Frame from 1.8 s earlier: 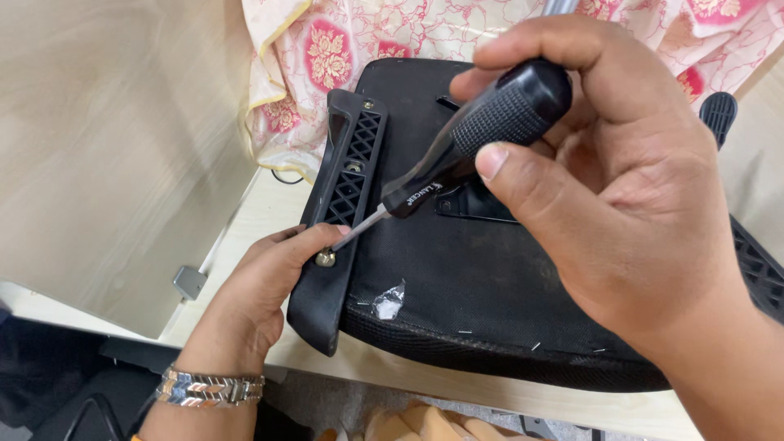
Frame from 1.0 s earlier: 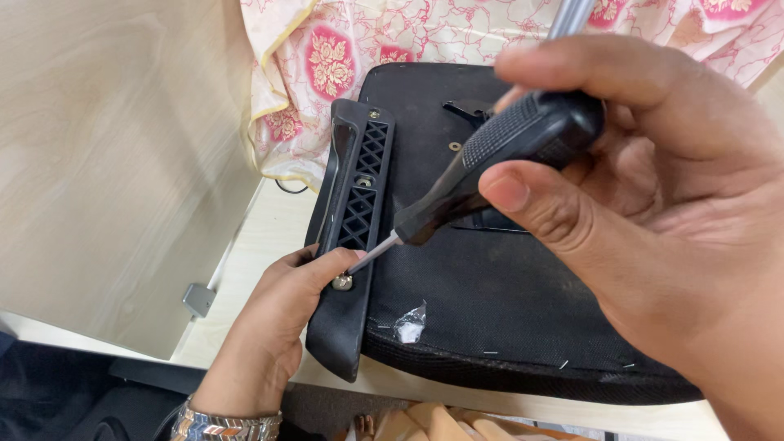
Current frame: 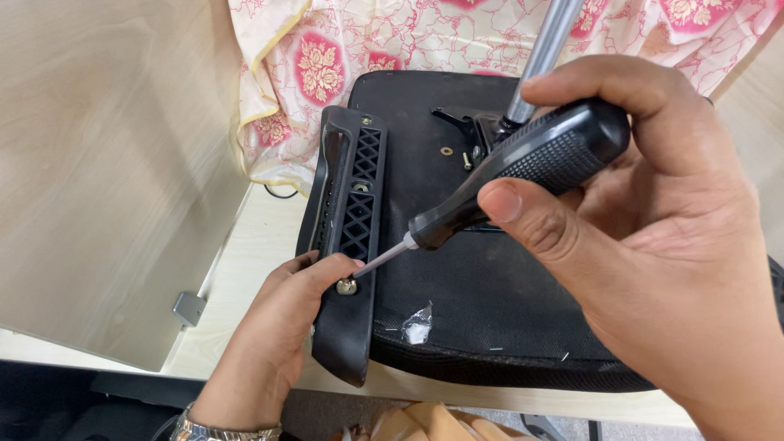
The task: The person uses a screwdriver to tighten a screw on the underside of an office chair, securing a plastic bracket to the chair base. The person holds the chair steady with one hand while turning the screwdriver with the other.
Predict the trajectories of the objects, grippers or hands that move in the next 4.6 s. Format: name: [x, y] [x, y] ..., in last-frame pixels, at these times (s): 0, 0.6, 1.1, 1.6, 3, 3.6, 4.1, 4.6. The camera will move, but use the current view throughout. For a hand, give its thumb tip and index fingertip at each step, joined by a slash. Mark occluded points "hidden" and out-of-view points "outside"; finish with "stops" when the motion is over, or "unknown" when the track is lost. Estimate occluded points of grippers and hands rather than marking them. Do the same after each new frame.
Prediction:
black-handled screwdriver: [488, 187] [485, 180] [484, 165] [459, 145] [427, 130] [392, 112] [433, 144] [462, 136]
brass screw: [347, 285] [345, 289] [339, 295] [338, 291] [339, 263] [345, 267] [331, 285] [344, 285]
left hand: [348, 255]/[353, 265] [343, 260]/[355, 263] [340, 266]/[340, 270] [340, 269]/[333, 257] [316, 231]/[332, 244] [325, 237]/[338, 246] [337, 243]/[337, 250] [344, 244]/[335, 254]
right hand: [498, 201]/[541, 87] [502, 180]/[540, 61] [509, 144]/[519, 88] [481, 139]/[495, 85] [523, 108]/[506, 124] [464, 69]/[450, 89] [470, 79]/[450, 101] [481, 94]/[498, 71]

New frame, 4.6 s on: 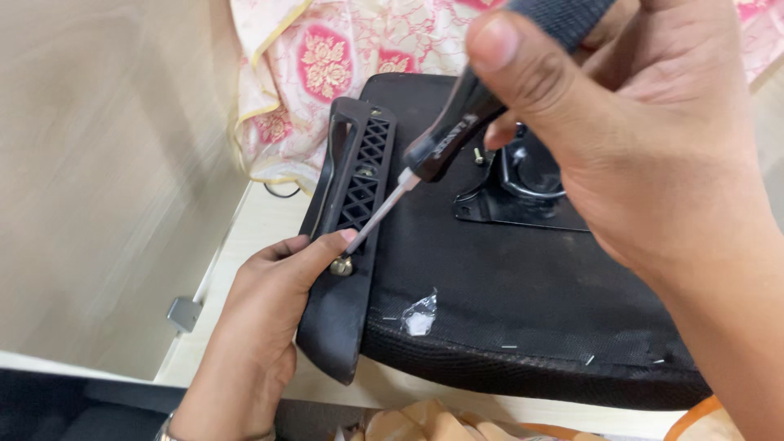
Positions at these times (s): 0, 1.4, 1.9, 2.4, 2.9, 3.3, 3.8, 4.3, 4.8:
black-handled screwdriver: [472, 104] [498, 115] [502, 114] [513, 125] [498, 131] [498, 126] [493, 118] [494, 128] [495, 126]
brass screw: [342, 265] [381, 245] [399, 242] [398, 246] [382, 252] [373, 259] [356, 264] stops
left hand: [344, 233]/[335, 245] [343, 232]/[316, 252] [344, 233]/[318, 251] [345, 236]/[319, 253] [345, 240]/[335, 250] [349, 236]/[335, 249] [315, 215]/[335, 228] [316, 217]/[337, 230] [318, 224]/[335, 235]
right hand: [493, 54]/[512, 32] [540, 119]/[561, 5] [530, 118]/outside [551, 89]/[561, 18] [534, 98]/[541, 16] [540, 106]/[560, 9] [535, 96]/[550, 45] [557, 92]/[571, 35] [528, 89]/[556, 13]

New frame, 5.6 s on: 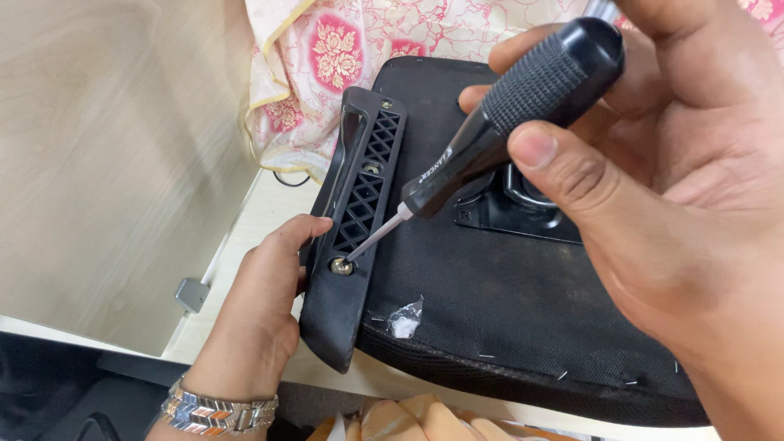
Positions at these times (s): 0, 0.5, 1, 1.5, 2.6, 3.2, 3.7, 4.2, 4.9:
black-handled screwdriver: [478, 142] [471, 138] [482, 134] [471, 139] [488, 142] [498, 143] [500, 149] [494, 146] [505, 152]
left hand: [319, 216]/[337, 233] [349, 229]/[346, 245] [335, 252]/[342, 258] [334, 259]/[338, 260] [331, 247]/[341, 258] [332, 244]/[339, 251] [336, 235]/[340, 248] [337, 243]/[344, 251] [341, 233]/[348, 251]
right hand: [514, 137]/outside [509, 141]/[540, 5] [514, 124]/outside [504, 131]/[528, 31] [517, 139]/[562, 48] [537, 119]/[580, 49] [542, 122]/[576, 33] [542, 121]/[580, 44] [563, 111]/[584, 42]

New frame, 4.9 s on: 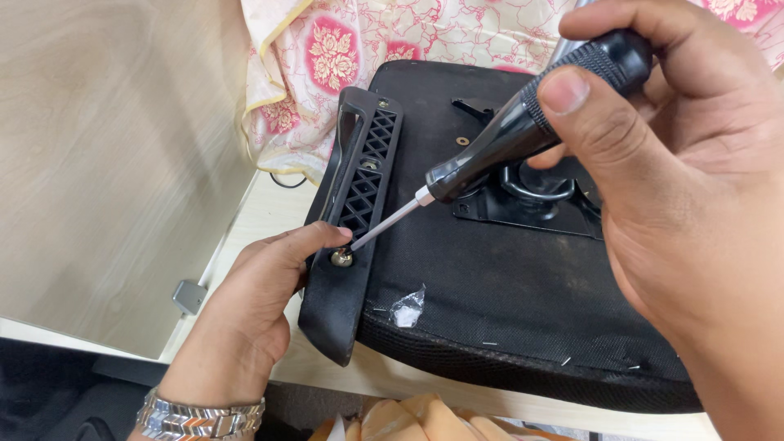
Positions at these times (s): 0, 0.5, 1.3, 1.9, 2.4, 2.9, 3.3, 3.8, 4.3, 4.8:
black-handled screwdriver: [500, 141] [501, 146] [506, 163] [495, 152] [496, 144] [502, 147] stops
brass screw: [342, 257] [346, 257] [353, 260] [350, 257] [352, 258] [353, 257] stops
left hand: [339, 228]/[347, 245] [336, 236]/[340, 244] [334, 235]/[340, 245] [330, 236]/[338, 244] [313, 233]/[319, 235] [311, 230]/[316, 233] [312, 231]/[318, 233] [314, 230]/[323, 232] [335, 238]/[340, 246] [333, 237]/[339, 246]
right hand: [555, 98]/[575, 31] [584, 108]/[579, 31] [537, 148]/[570, 71] [524, 139]/[562, 43] [534, 118]/[570, 22] [566, 122]/[577, 42] [571, 134]/[588, 23] [567, 124]/[604, 16] [545, 120]/[576, 24] [561, 117]/[582, 34]

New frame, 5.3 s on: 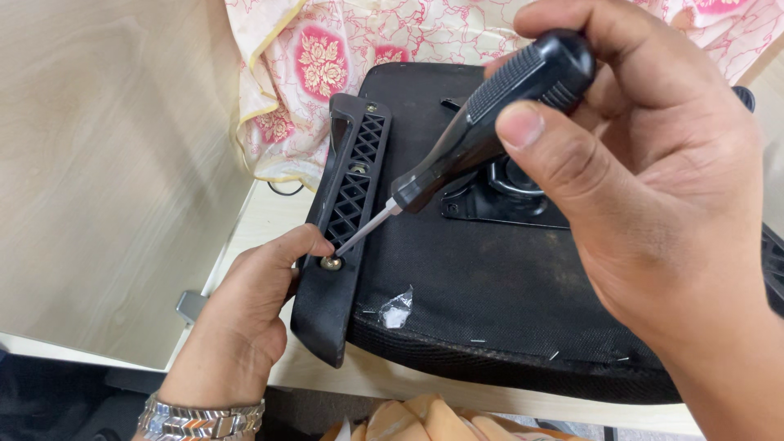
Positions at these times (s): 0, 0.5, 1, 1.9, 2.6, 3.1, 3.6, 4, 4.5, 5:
black-handled screwdriver: [462, 145] [468, 151] [472, 147] [466, 149] [473, 156] [466, 153] [473, 151] [454, 142] stops
left hand: [323, 244]/[331, 249] [329, 242]/[334, 249] [328, 243]/[333, 249] [326, 244]/[334, 247] [326, 246]/[334, 248] [325, 243]/[335, 246] [325, 241]/[325, 246] [326, 234]/[329, 238] [306, 258]/[311, 239] [322, 261]/[318, 245]
right hand: [517, 126]/[536, 30] [528, 136]/[549, 27] [520, 127]/[541, 28] [517, 129]/[543, 24] [533, 122]/[535, 48] [526, 139]/[539, 42] [519, 119]/[535, 38] [506, 118]/[530, 33] [514, 96]/[523, 54] [508, 95]/[523, 40]

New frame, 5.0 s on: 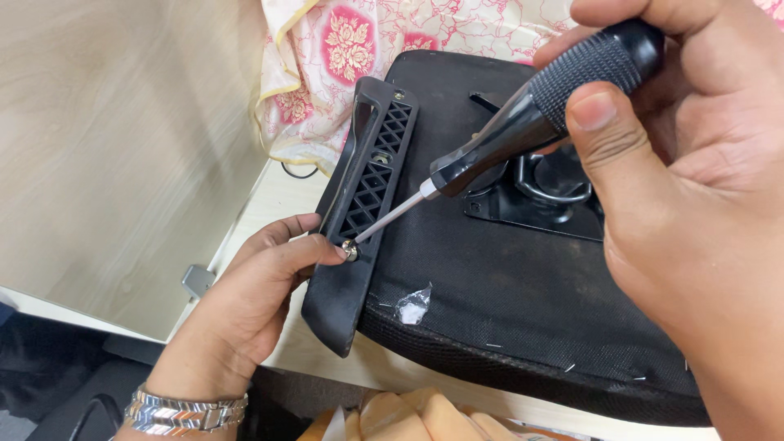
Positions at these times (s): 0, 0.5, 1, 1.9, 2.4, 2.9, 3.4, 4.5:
black-handled screwdriver: [505, 134] [536, 139] [468, 208] [451, 207] [423, 127] [441, 108] stops
left hand: [336, 245]/[331, 228] [334, 241]/[333, 238] [347, 238]/[332, 221] [348, 232]/[332, 225] [338, 241]/[339, 232] stops
right hand: [571, 86]/[593, 29] [636, 64]/[629, 34] [420, 120]/[421, 112] [401, 133]/[404, 121] [459, 22]/outside [486, 5]/outside [473, 7]/outside [487, 12]/outside

